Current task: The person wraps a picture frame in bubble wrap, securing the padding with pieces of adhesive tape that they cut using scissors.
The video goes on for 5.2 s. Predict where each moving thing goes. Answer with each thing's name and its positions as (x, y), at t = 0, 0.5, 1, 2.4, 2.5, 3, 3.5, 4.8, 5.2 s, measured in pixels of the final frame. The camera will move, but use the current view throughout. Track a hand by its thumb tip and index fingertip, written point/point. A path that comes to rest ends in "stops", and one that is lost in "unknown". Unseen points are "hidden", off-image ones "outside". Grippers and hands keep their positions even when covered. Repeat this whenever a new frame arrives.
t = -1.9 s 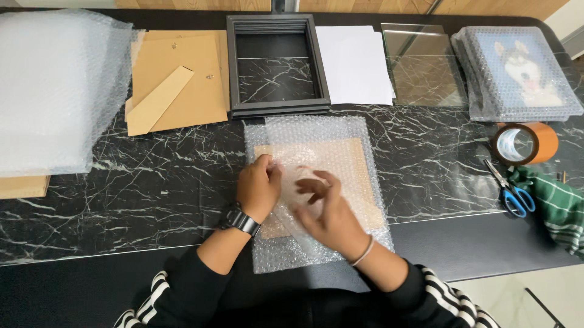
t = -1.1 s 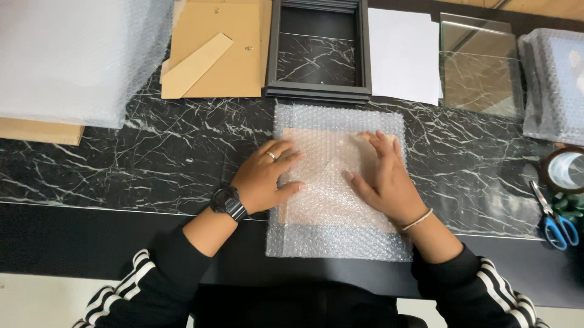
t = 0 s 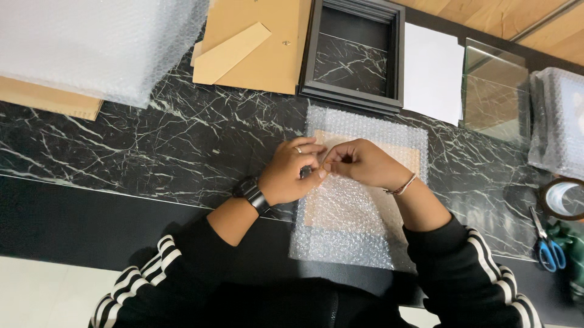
left hand: (326, 176)/(314, 173) (322, 173)/(313, 176) (324, 169)/(311, 179) (335, 179)/(324, 185) (332, 179)/(323, 186) (317, 179)/(308, 189) (314, 177)/(305, 180) (317, 179)/(321, 168) (317, 182)/(320, 165)
right hand: (326, 167)/(321, 169) (322, 168)/(317, 162) (328, 167)/(320, 160) (329, 168)/(322, 166) (328, 169)/(322, 165) (321, 167)/(320, 164) (321, 167)/(321, 163) (327, 150)/(325, 143) (330, 188)/(323, 167)

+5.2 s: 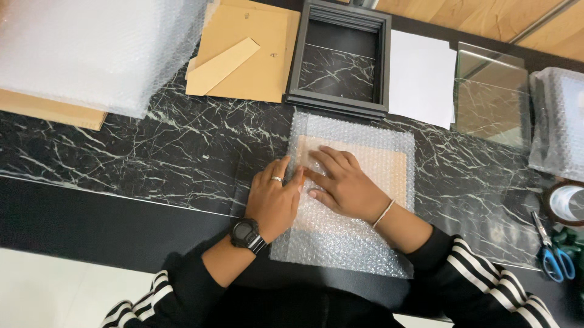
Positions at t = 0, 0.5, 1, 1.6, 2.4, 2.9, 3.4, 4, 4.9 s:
roll of orange-brown tape: (567, 203) (567, 203) (567, 203) (567, 203) (561, 184) (479, 224) (474, 229) (489, 233) (492, 230)
left hand: (297, 186)/(301, 170) (299, 188)/(300, 168) (291, 194)/(295, 166) (300, 144)/(290, 128) (391, 202)/(380, 173) (464, 211)/(461, 204) (449, 204)/(455, 201) (451, 191)/(458, 192) (483, 176)/(489, 177)
right hand: (309, 192)/(304, 172) (306, 204)/(303, 170) (302, 223)/(294, 180) (424, 167)/(431, 153) (563, 209)/outside (480, 253)/(508, 234) (474, 255)/(505, 235) (485, 246)/(514, 224) (488, 235)/(516, 223)

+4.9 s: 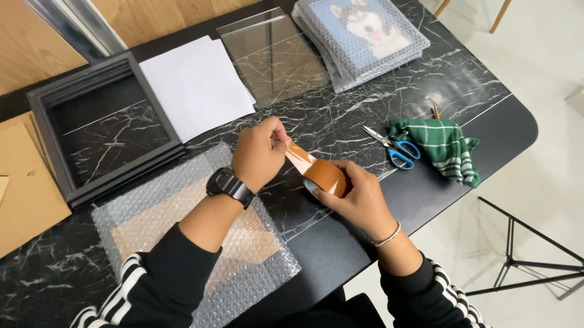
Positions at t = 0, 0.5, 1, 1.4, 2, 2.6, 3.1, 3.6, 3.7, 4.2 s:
roll of orange-brown tape: (327, 179) (330, 182) (332, 185) (330, 187) (323, 189) (324, 190) (325, 190) (326, 190) stops
blue-handled scissors: (394, 149) (394, 149) (394, 149) (394, 149) (383, 150) (357, 143) (352, 140) (353, 139) (353, 139) (363, 121)
left hand: (283, 144)/(285, 143) (285, 144)/(290, 145) (336, 186)/(307, 145) (329, 192)/(310, 149) (320, 198)/(318, 138) (328, 194)/(325, 140) (329, 194)/(323, 142) (329, 194)/(324, 136) (330, 193)/(325, 134) (336, 202)/(333, 123)
right hand: (318, 192)/(331, 164) (322, 196)/(332, 168) (368, 164)/(364, 156) (401, 159)/(409, 149) (395, 165)/(397, 155) (368, 156)/(366, 146) (360, 154)/(361, 146) (362, 152)/(364, 146) (361, 151)/(364, 146) (363, 137)/(377, 124)

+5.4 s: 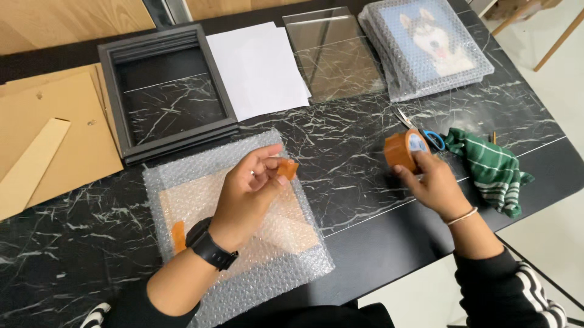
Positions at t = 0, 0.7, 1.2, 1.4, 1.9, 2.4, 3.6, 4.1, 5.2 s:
bubble wrap around a picture frame: (237, 223) (237, 223) (237, 223) (239, 226) (245, 221) (247, 220) (246, 208) (242, 203) (239, 210)
roll of orange-brown tape: (406, 151) (397, 169) stops
short piece of orange tape: (287, 169) (275, 201) (258, 251) (272, 257) (298, 273) (289, 253) (322, 247) (320, 195) (277, 238)
left hand: (285, 180)/(279, 149) (258, 198)/(266, 176) (228, 272)/(234, 235) (232, 296)/(217, 260) outside/(211, 323) outside/(201, 322) (213, 299)/(214, 286) (212, 282)/(209, 270) (238, 278)/(252, 261)
right hand: (397, 171)/(409, 167) (354, 198)/(362, 180) (271, 247)/(270, 253) (275, 254)/(275, 260) (309, 292)/(291, 278) (298, 293)/(286, 257) (319, 258)/(314, 245) (314, 235)/(321, 197) (281, 253)/(278, 237)

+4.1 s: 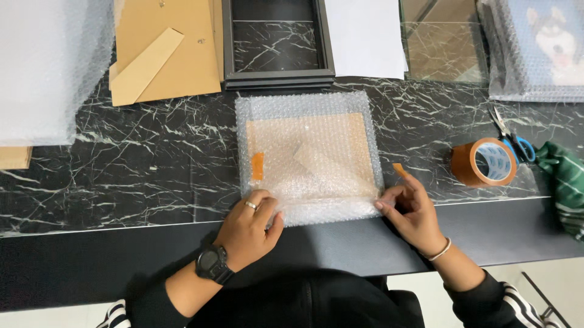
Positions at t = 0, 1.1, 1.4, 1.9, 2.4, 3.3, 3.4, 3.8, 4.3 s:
short piece of orange tape: (399, 169) (356, 190) (332, 195) (322, 201) stops
left hand: (280, 215)/(280, 204) (307, 218)/(324, 208) (311, 225)/(312, 206) (309, 227)/(308, 209) stops
right hand: (378, 205)/(401, 169) (356, 207)/(356, 192) (334, 195)/(332, 203) (328, 199)/(328, 205) (321, 201)/(320, 203) (319, 202)/(321, 200) (320, 200)/(323, 197) (322, 196)/(326, 195) (326, 192)/(333, 188)

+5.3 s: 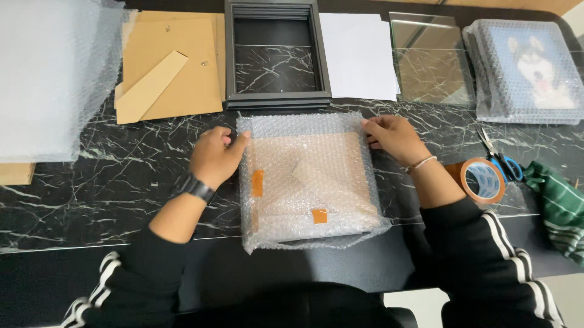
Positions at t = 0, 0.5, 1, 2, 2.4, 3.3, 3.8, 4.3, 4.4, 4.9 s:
left hand: (250, 136)/(232, 134) (294, 189)/(286, 173) (294, 237)/(287, 241) (265, 227)/(256, 215) (322, 245)/(320, 206) (308, 237)/(307, 206) (315, 244)/(314, 211) (269, 169)/(259, 152) (256, 143)/(240, 135) (260, 140)/(246, 124)
right hand: (361, 125)/(367, 127) (361, 129)/(373, 125) (354, 238)/(357, 231) (364, 206)/(374, 204) (342, 236)/(337, 213) (332, 238)/(331, 198) (326, 248)/(319, 212) (376, 158)/(380, 145) (383, 144)/(390, 138) (439, 191)/(464, 198)

